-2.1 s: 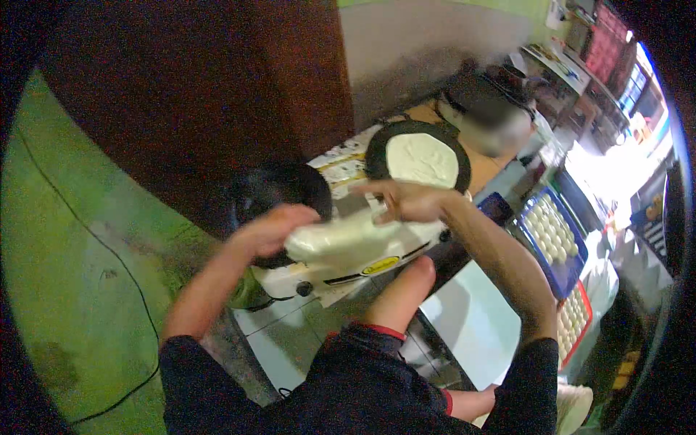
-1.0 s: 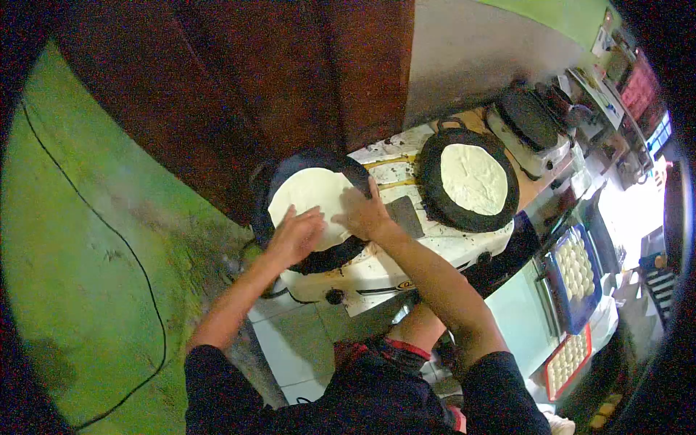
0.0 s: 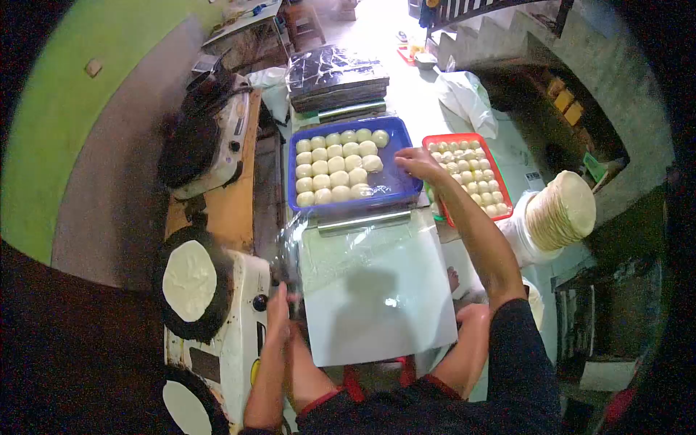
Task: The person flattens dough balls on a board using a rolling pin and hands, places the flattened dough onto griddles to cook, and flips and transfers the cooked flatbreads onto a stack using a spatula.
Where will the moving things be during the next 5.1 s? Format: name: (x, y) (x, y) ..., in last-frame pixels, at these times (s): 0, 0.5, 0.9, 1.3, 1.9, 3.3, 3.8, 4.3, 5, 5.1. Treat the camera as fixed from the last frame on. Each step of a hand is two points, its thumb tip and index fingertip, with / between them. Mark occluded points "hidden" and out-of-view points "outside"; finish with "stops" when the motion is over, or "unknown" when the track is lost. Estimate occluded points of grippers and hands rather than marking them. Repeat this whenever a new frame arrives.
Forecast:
piece of pale dough: (372, 163) (366, 161) (375, 295) stops
steel rolling pin: (364, 223) (364, 223) (364, 223) (364, 223) (364, 223) (368, 300) (378, 286) (376, 285) (376, 296) (379, 295)
clear plastic sheet: (343, 239) (367, 254) (357, 252) (353, 247) (383, 273) (376, 292) stops
left hand: (282, 283)/(296, 298) (314, 256)/(301, 244) (297, 235)/(293, 233) (299, 220)/(293, 217) (339, 333)/(336, 329) (364, 358)/(371, 354) (366, 357)/(372, 353) (368, 363)/(371, 354) (352, 361)/(356, 353) (351, 361)/(356, 354)
right hand: (395, 160)/(395, 160) (364, 163)/(370, 150) (376, 288)/(376, 283) (340, 310)/(347, 277) (407, 294)/(407, 274) (356, 314)/(351, 295) (362, 307)/(355, 289) (367, 283)/(369, 279) (352, 319)/(345, 307) (362, 320)/(355, 306)

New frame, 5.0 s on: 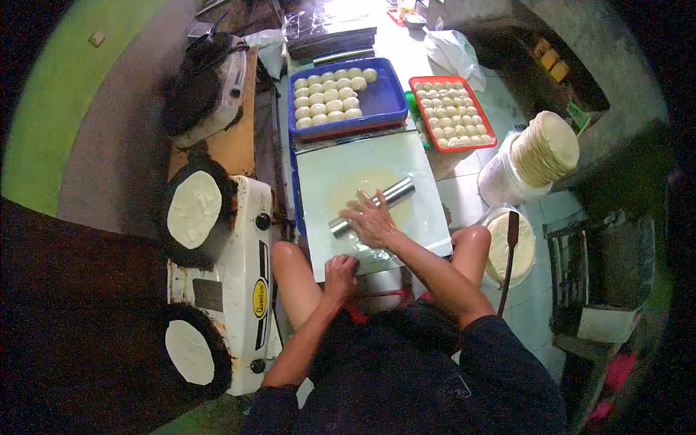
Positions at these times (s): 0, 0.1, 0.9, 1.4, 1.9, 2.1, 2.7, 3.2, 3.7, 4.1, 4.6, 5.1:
thin round flatbread: (194, 209) (194, 209) (194, 209) (194, 209) (194, 209) (194, 209) (185, 216) (193, 217) (179, 219) (401, 164) (517, 244) (505, 247)
steel rolling pin: (372, 207) (374, 206) (356, 145) stops
long dark brown spatula: (509, 259) (509, 259) (509, 259) (513, 251) (245, 235) (237, 190) (180, 219) (244, 213) (207, 213) (443, 209) (540, 277) (528, 250)
left hand: (352, 273)/(355, 263) (351, 272)/(356, 264) (380, 203)/(379, 178) (391, 224)/(387, 197) (322, 252)/(306, 230) (297, 278)/(286, 263) (271, 277)/(262, 266) (197, 225)/(188, 229) (183, 249)/(172, 244) (400, 212)/(395, 200) (494, 238)/(486, 242) (487, 249)/(483, 249)
right hand: (350, 224)/(343, 213) (360, 225)/(353, 213) (449, 163)/(461, 144) (507, 288)/(518, 279) (297, 231)/(278, 226) (277, 176)/(263, 176) (209, 201)/(202, 200) (293, 214)/(281, 209) (222, 217)/(205, 212) (459, 236)/(454, 210) (538, 297)/(538, 284) (531, 283)/(534, 277)

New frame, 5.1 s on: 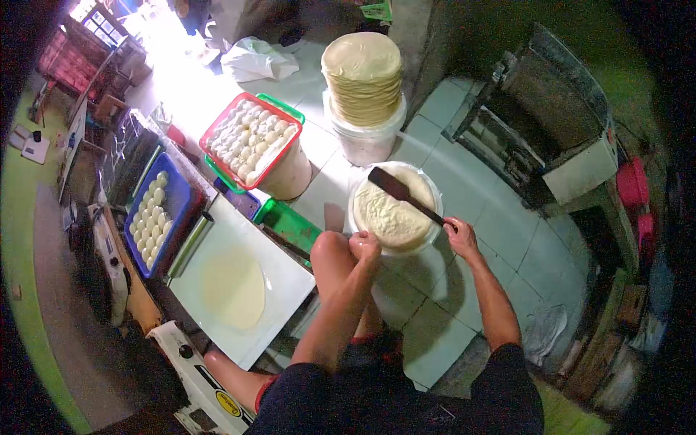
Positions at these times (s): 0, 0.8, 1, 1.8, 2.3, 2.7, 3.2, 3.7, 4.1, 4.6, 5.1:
piece of pale dough: (233, 287) (233, 287) (233, 287) (233, 287) (240, 291) (228, 339) (114, 376) (159, 368) (149, 371) stops
long dark brown spatula: (411, 200) (415, 184) stops
clear plastic sheet: (239, 288) (245, 286) (249, 284) (159, 214) (159, 214) (159, 214) (159, 214) (159, 214) (159, 214) (159, 214) (204, 277)
left hand: (370, 231)/(367, 233) (260, 337)/(250, 326) (228, 320)/(218, 308) (201, 296)/(192, 291) (211, 296)/(216, 297) (206, 348)/(220, 345) (115, 395)/(123, 396) (145, 374)/(139, 372) (162, 397)/(169, 401) (149, 300)/(155, 300) (187, 338)/(197, 338)
right hand: (445, 225)/(444, 216) (382, 269)/(383, 265) (327, 255)/(327, 249) (207, 276)/(204, 277) (214, 274)/(207, 278) (196, 329)/(191, 332) (109, 373)/(104, 372) (150, 371)/(142, 364) (162, 386)/(160, 375) (153, 323)/(157, 317) (163, 185)/(173, 184)

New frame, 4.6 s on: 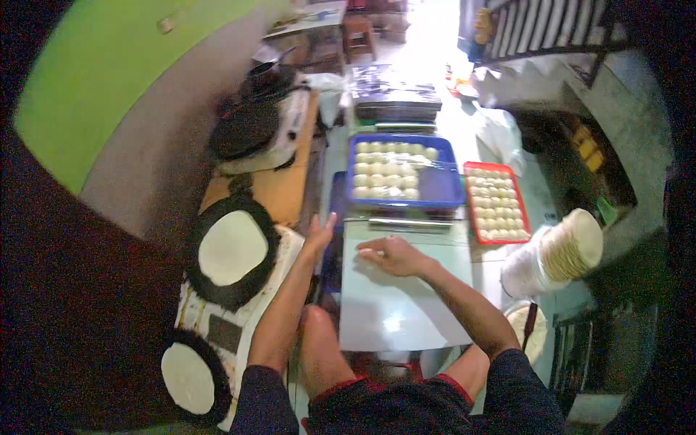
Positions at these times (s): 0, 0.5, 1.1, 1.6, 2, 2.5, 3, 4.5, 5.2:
piece of pale dough: (431, 154) (431, 154) (431, 207) (417, 254) (406, 285) stops
steel rolling pin: (409, 225) (409, 225) (409, 225) (409, 225) (409, 225) (400, 257) (399, 297) (406, 277) (409, 272)
clear plastic sheet: (402, 174) (404, 259) (416, 268) (413, 229) (417, 275) (404, 289) stops
left hand: (332, 214)/(322, 214) (327, 278)/(327, 285) (382, 273)/(378, 272) (409, 224)/(401, 218) (405, 310)/(401, 303) (393, 345)/(397, 341) stops
right hand: (363, 253)/(359, 248) (433, 162)/(434, 169) (433, 209)/(431, 199) (377, 288)/(395, 256) (445, 261)/(449, 247) (395, 269)/(394, 247) (392, 308)/(386, 288) (394, 284)/(392, 258) (413, 280)/(405, 261)

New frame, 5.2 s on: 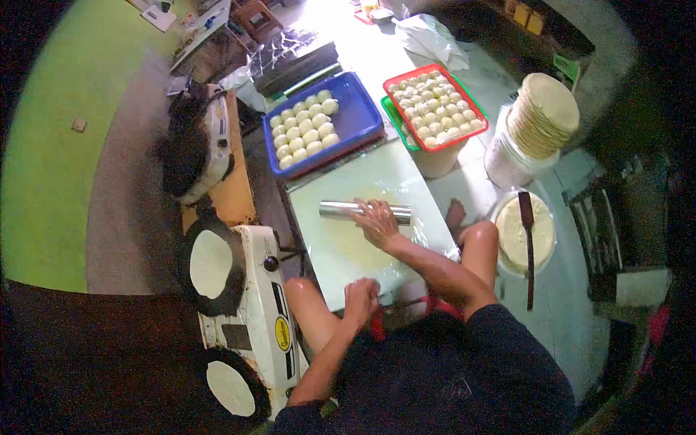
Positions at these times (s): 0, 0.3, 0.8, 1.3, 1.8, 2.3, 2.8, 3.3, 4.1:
thin round flatbread: (231, 388) (231, 388) (231, 388) (231, 388) (231, 388) (226, 392) (233, 379) (230, 384) (542, 213)
steel rolling pin: (365, 212) (343, 178) (341, 169) stops
long dark brown spatula: (530, 246) (530, 246) (528, 240) (251, 347) (232, 372) (229, 394) (238, 370) (238, 381) (543, 257)
left hand: (376, 293)/(375, 289) (370, 245)/(358, 224) (385, 224)/(369, 201) (317, 308)/(293, 298) (305, 362)/(296, 356) (290, 381)/(288, 371) (227, 380)/(219, 387) (210, 402)/(210, 400) (499, 227)/(502, 228)
right hand: (363, 220)/(343, 206) (335, 185)/(328, 163) (522, 280)/(544, 268) (314, 340)/(297, 335) (241, 361)/(235, 363) (243, 373)/(238, 374) (266, 353)/(253, 354) (250, 379)/(235, 381) (544, 276)/(548, 259)

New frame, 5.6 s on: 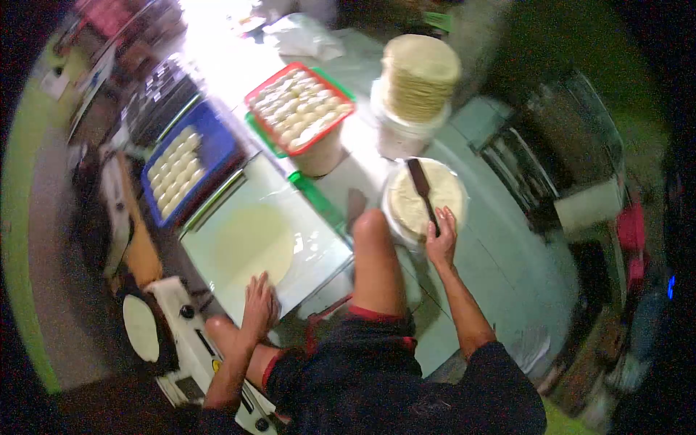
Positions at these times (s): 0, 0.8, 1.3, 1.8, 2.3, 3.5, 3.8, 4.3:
piece of pale dough: (254, 247) (260, 248) (263, 247) (269, 278) outside outside outside outside
long dark brown spatula: (425, 200) (399, 230) stops
clear plastic sheet: (263, 248) (184, 165) stops
left hand: (276, 300)/(269, 287) (214, 248)/(206, 238) (226, 251)/(228, 253) (251, 280)/(268, 284) outside outside outside (159, 348)/(153, 342)
right hand: (431, 224)/(439, 208) (220, 230)/(219, 230) (239, 224)/(242, 229) (250, 272)/(230, 275) (167, 429)/(158, 433) outside/(188, 431) outside (192, 306)/(194, 301)

